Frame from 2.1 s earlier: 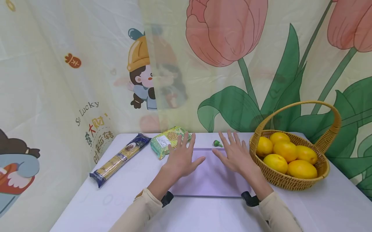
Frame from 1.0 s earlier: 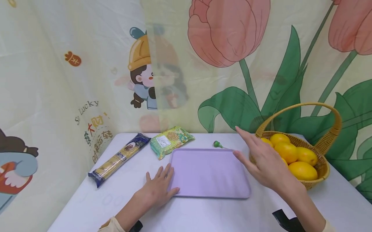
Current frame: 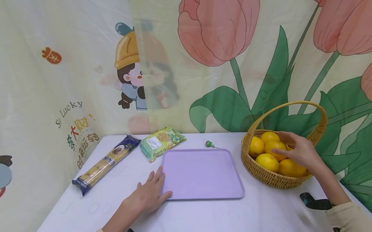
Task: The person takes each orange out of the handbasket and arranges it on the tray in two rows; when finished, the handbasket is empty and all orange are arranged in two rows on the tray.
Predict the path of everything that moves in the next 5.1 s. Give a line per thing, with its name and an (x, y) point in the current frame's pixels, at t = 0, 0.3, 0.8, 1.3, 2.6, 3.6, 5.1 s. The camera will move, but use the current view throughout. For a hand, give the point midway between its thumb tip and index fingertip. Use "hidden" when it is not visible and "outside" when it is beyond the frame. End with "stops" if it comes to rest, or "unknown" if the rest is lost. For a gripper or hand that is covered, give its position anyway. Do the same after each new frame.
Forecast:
orange: (275, 149) (275, 149) (276, 149) (281, 143) (207, 133) (174, 147) (172, 153)
right hand: (276, 141) (277, 144) (277, 145) (283, 138) (208, 127) (174, 141) (171, 150)

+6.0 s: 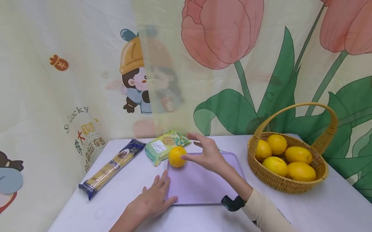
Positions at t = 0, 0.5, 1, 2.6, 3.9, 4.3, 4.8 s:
orange: (298, 155) (298, 155) (298, 155) (296, 155) (303, 148) (304, 147) (284, 143)
right hand: (184, 146) (225, 149) (280, 141) (301, 151) (310, 142) (308, 139) (287, 133)

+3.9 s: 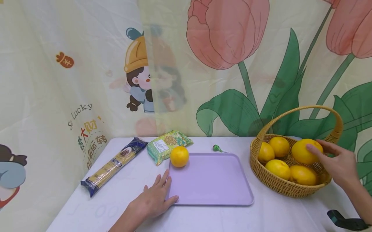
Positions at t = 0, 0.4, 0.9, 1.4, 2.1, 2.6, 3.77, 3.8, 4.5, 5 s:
orange: (307, 151) (308, 150) (288, 146) (258, 145) (222, 144) (209, 148) (206, 155) stops
right hand: (314, 145) (312, 142) (291, 136) (260, 136) (222, 135) (208, 140) (204, 147) (204, 147) (206, 148) (209, 145)

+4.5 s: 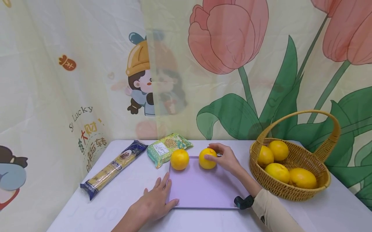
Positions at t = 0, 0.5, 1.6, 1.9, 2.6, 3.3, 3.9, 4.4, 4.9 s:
right hand: (206, 151) (209, 148) (258, 138) (274, 135) (279, 131) (279, 135) (279, 140) (278, 145) (279, 146)

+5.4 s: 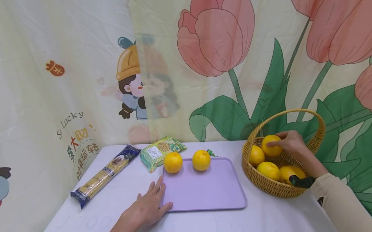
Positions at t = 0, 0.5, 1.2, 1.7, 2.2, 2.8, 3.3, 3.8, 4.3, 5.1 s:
orange: (271, 146) (275, 143) (266, 143) (245, 143) (234, 147) (226, 154) (225, 157) (224, 160) stops
right hand: (272, 139) (275, 136) (266, 134) (246, 135) (233, 140) (225, 147) (224, 150) (222, 153) stops

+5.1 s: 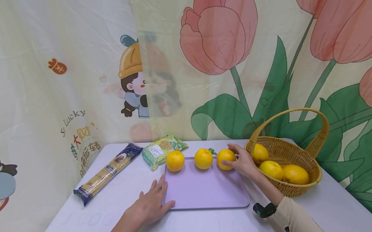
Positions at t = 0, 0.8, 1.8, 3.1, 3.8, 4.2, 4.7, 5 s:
right hand: (224, 154) (227, 149) (254, 158) (279, 158) (271, 162) (270, 165) stops

